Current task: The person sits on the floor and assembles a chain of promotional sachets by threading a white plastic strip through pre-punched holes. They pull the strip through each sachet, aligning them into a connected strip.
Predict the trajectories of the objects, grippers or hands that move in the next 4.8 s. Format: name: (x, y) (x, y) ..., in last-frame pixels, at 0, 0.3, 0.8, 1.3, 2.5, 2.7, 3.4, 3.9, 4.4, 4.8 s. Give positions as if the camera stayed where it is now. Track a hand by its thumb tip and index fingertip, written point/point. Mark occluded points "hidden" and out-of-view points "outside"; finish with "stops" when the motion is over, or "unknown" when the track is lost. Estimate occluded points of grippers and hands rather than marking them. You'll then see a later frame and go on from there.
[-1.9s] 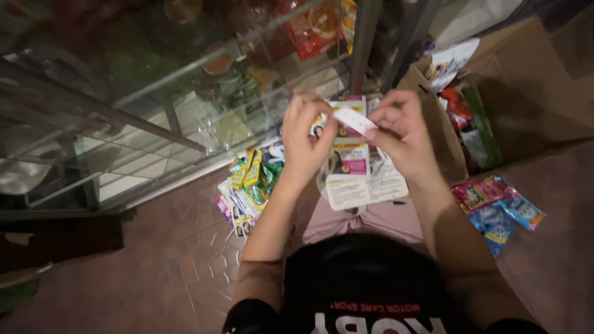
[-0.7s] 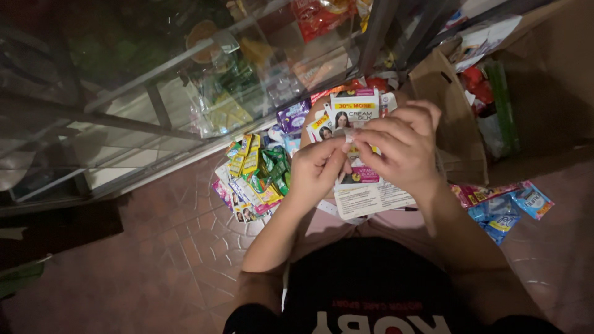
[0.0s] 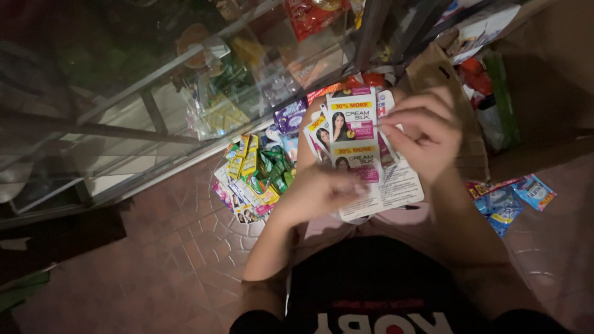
Cream Silk sachet strip: (355, 139) (355, 139) (355, 139) (355, 139) (343, 131) (340, 132) (348, 122) (358, 119) (361, 120) (370, 119)
white price label strip: (362, 188) (372, 172) stops
left hand: (358, 190)/(359, 179) (356, 150)/(357, 141) (353, 151)/(352, 145) (355, 145)/(352, 140) (334, 79)/(326, 52) (321, 73)/(319, 55) (334, 77)/(340, 62) (349, 102)/(355, 75) (358, 113)/(357, 78) (361, 115)/(362, 80)
right hand: (376, 129)/(383, 123) (376, 138)/(376, 132) (386, 151)/(380, 119) (384, 137)/(383, 126) (367, 81)/(385, 56) (353, 76)/(365, 53) (376, 104)/(416, 56) (402, 83)/(405, 84) (372, 81)/(388, 80) (378, 79)/(443, 21)

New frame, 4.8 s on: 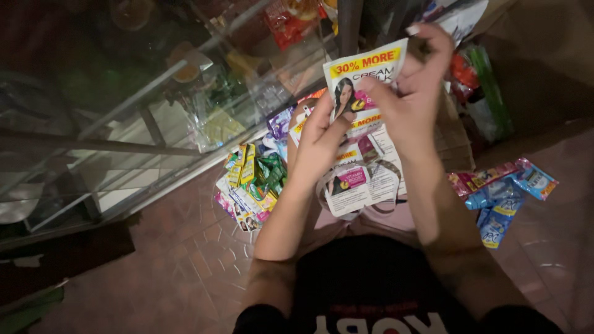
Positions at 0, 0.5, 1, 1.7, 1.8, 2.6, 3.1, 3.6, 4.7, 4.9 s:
Cream Silk sachet strip: (360, 121) (356, 116) (356, 121) (357, 124) (357, 126) (357, 126) (361, 127) (336, 105) (347, 114) (330, 102)
left hand: (351, 118)/(349, 84) (340, 97)/(354, 89) (341, 102)/(357, 94) (340, 107)/(357, 98) (339, 107)/(357, 97) (346, 111)/(362, 99) (341, 109)/(359, 99) (293, 60)/(310, 46) (332, 108)/(332, 106) (303, 75)/(306, 71)
right hand: (363, 81)/(420, 24) (374, 87)/(379, 85) (365, 90)/(371, 80) (369, 91)/(374, 85) (371, 91)/(376, 85) (361, 95)/(390, 68) (372, 83)/(415, 38) (361, 133)/(349, 121) (362, 112)/(360, 97) (372, 97)/(370, 86)

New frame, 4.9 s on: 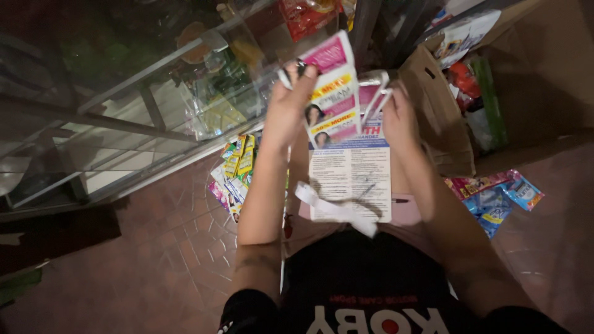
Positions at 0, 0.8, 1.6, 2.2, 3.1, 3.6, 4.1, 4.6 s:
Cream Silk sachet strip: (336, 100) (347, 77) (385, 55) (455, 82) (480, 116) (399, 152) (393, 143) (397, 146)
white price label strip: (338, 211) (338, 211) (338, 211) (338, 211) (338, 211) (338, 211) (348, 175) (350, 127)
left hand: (313, 69)/(316, 65) (351, 90)/(346, 38) outside (447, 52)/(455, 36) (372, 7)/outside (328, 83)/(328, 64) (348, 183)/(347, 165) (329, 147)/(328, 132)
right hand: (376, 100)/(375, 88) (357, 115)/(364, 73) (394, 61)/(409, 42) (425, 56)/(438, 34) (499, 113)/(503, 47) (400, 130)/(401, 89) (392, 154)/(383, 124) (386, 139)/(365, 109)

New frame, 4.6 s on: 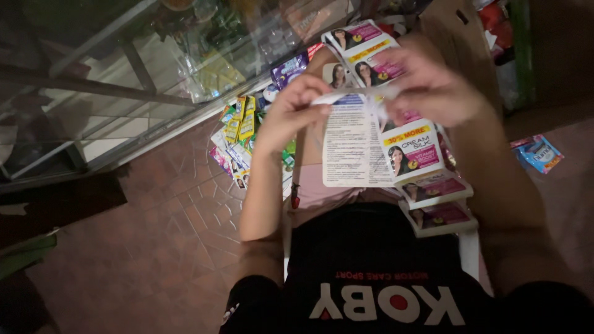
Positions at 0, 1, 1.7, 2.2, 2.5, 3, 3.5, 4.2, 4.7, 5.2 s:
white price label strip: (353, 95) (358, 94) (382, 96) (353, 101) (341, 115) (343, 128) (358, 125) (366, 126) (335, 166) (334, 168)
left hand: (330, 114)/(329, 96) (341, 120)/(347, 114) (357, 155)/(362, 141) (354, 95)/(365, 71) (345, 85)/(352, 65) (358, 103)/(364, 98) (368, 111)/(375, 112) (359, 132)/(366, 121) (354, 125)/(373, 105) (353, 128)/(371, 111)
right hand: (395, 106)/(372, 70) (419, 7)/outside (384, 66)/(370, 72) (349, 128)/(342, 134) (350, 152)/(348, 152) (378, 96)/(380, 63) (381, 84)/(390, 79) (379, 117)/(381, 112) (385, 74)/(386, 71) (385, 89)/(376, 79)

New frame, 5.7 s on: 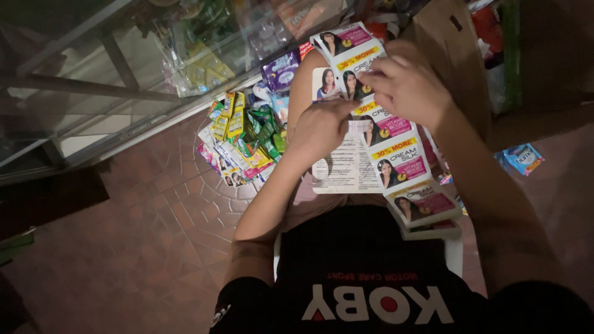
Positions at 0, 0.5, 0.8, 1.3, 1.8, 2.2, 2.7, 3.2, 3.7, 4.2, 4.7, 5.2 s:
white price label strip: (323, 165) (349, 104) (355, 106) (360, 104) (335, 163) (330, 156) (329, 155) (328, 154) (338, 160) (327, 159) (328, 163) (327, 157)
left hand: (343, 120)/(358, 104) (348, 103)/(351, 98) (352, 109)/(358, 100) (360, 104)/(363, 100) (364, 105)/(366, 99) (348, 98)/(344, 94) (342, 93)/(337, 89) (351, 97)/(348, 92) (371, 108)/(378, 100) (355, 108)/(363, 98) (350, 104)/(356, 94) (355, 99)/(366, 89)
right hand: (379, 89)/(365, 77) (371, 108)/(376, 93) (362, 108)/(368, 92) (367, 109)/(374, 94) (375, 107)/(377, 97) (384, 113)/(385, 108) (384, 126)/(380, 116) (397, 119)/(391, 105) (381, 108)/(388, 96) (396, 122)/(395, 117) (402, 161)/(390, 149) (395, 116)/(397, 108)

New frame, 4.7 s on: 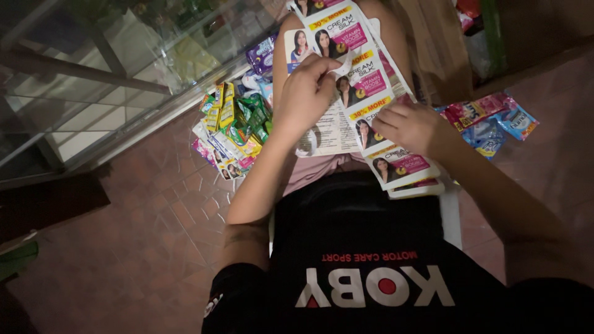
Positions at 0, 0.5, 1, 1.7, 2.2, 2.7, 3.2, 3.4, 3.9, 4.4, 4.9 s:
Cream Silk sachet strip: (369, 104) (369, 104) (369, 104) (369, 104) (369, 104) (369, 104) (367, 64) (369, 62) (368, 63) (368, 67) (370, 81)
white price label strip: (312, 137) (310, 132) (308, 126) (307, 118) (307, 119) (313, 84) stops
left hand: (330, 76)/(336, 65) (336, 70)/(346, 59) (330, 73)/(337, 58) (339, 72)/(339, 51) (330, 55)/(328, 48) (296, 16)/(289, 19) outside outside outside outside (290, 10)/outside
right hand: (390, 134)/(376, 123) (378, 84)/(379, 75) (349, 65)/(351, 52) (362, 41)/(364, 32) (359, 48)/(360, 29) outside outside outside outside outside outside

